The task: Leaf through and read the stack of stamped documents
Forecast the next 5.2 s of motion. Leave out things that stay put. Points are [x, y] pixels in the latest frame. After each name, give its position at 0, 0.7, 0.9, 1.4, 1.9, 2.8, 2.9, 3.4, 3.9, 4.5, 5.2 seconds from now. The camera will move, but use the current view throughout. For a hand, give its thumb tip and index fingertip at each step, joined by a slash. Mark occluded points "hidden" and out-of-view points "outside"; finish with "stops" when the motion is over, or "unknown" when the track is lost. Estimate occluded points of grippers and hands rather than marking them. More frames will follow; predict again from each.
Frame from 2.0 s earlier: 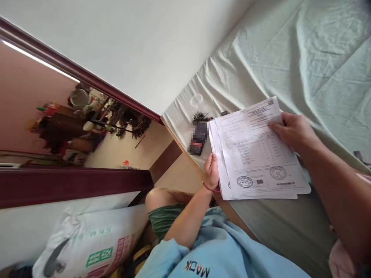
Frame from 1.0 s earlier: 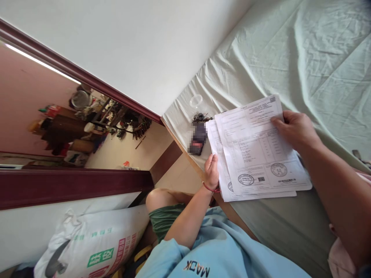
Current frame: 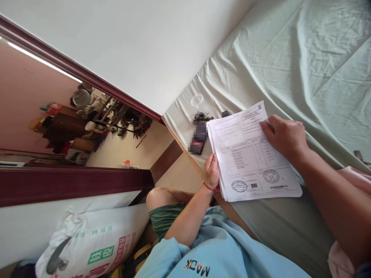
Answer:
stack of stamped white documents: [250, 154] [248, 157] [248, 157] [247, 160] [251, 170] [256, 174] [256, 174] [259, 174] [259, 174] [260, 175] [262, 176]
left hand: [216, 153]/[220, 153] [216, 153]/[218, 152] [217, 153]/[221, 153] [219, 154]/[220, 159] [222, 161]/[218, 171] [225, 165]/[221, 174] [225, 166]/[222, 174] [226, 168]/[227, 170] [226, 169]/[228, 170] stops
right hand: [262, 124]/[268, 131] [259, 126]/[261, 131] [261, 127]/[264, 113] [264, 132]/[265, 126] [253, 125]/[244, 121] [251, 128]/[244, 127] [251, 128]/[245, 128] [254, 125]/[249, 127] [254, 125]/[243, 123] [253, 127]/[243, 126] [255, 127]/[242, 127]

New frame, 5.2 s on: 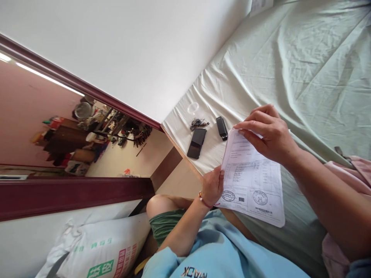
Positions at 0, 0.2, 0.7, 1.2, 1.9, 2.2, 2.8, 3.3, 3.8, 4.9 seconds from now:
stack of stamped white documents: [253, 174] [253, 174] [254, 175] [254, 176] [255, 178] [259, 182] [263, 184] [249, 184] [245, 182] [261, 175]
left hand: [222, 172]/[226, 170] [223, 173]/[226, 169] [223, 172]/[227, 169] [223, 173]/[226, 168] [221, 167]/[222, 162] [225, 169]/[228, 172] [228, 171]/[231, 178] [215, 169]/[219, 172] [212, 168]/[216, 170] [228, 164]/[229, 167]
right hand: [242, 129]/[231, 130] [242, 130]/[233, 130] [243, 129]/[235, 133] [245, 127]/[239, 130] [240, 132]/[236, 137] [236, 135]/[235, 141] [234, 137]/[233, 143] [245, 134]/[247, 123] [245, 129]/[247, 134] [259, 132]/[259, 137]

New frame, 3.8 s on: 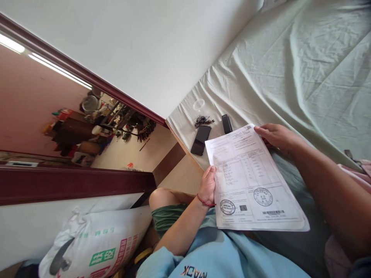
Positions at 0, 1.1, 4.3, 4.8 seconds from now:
stack of stamped white documents: [249, 181] [265, 175] [257, 153] [253, 151]
left hand: [216, 165]/[220, 167] [232, 162]/[233, 166] [222, 153]/[230, 157] [224, 159]/[228, 161]
right hand: [251, 128]/[253, 133] [265, 131]/[265, 136] [271, 122]/[269, 122] [270, 120]/[267, 121]

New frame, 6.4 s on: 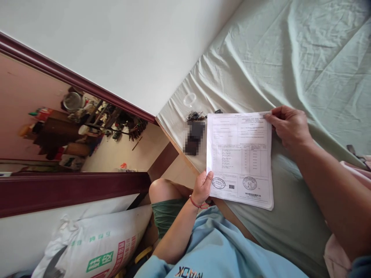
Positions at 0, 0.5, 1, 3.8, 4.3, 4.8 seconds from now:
right hand: [265, 116]/[268, 118] [266, 115]/[271, 116] [266, 116]/[268, 116] [266, 120]/[266, 121] [261, 120]/[267, 119] [258, 121]/[265, 116]

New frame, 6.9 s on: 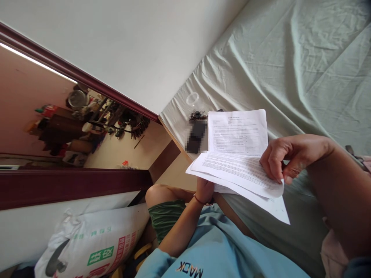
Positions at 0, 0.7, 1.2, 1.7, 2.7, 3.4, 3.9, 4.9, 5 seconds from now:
stack of stamped white documents: [239, 158] [239, 157] [240, 155] [241, 155] [240, 155] [240, 155] [232, 151] [236, 149] [239, 151]
right hand: [294, 188]/[282, 187] [289, 185]/[280, 185] [273, 158]/[272, 159] [270, 105]/[269, 115] [265, 120]/[265, 121] [271, 117]/[271, 106] unknown

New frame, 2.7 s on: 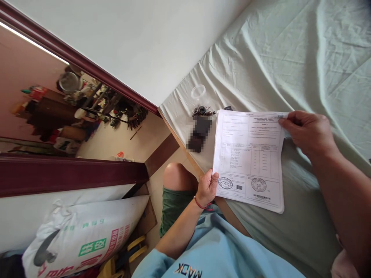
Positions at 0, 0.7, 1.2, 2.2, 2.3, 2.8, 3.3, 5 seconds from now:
stack of stamped white documents: [249, 159] [247, 159] [239, 153] [246, 153] [248, 155] [270, 190] [273, 195] [269, 170]
left hand: [218, 172]/[215, 182] [217, 173]/[217, 180] [210, 170]/[215, 173] [226, 155]/[228, 149] [228, 158]/[230, 152] [244, 175]/[246, 175] [242, 171]/[247, 171] [236, 148]/[238, 152]
right hand: [280, 122]/[279, 124] [286, 120]/[288, 108] unknown

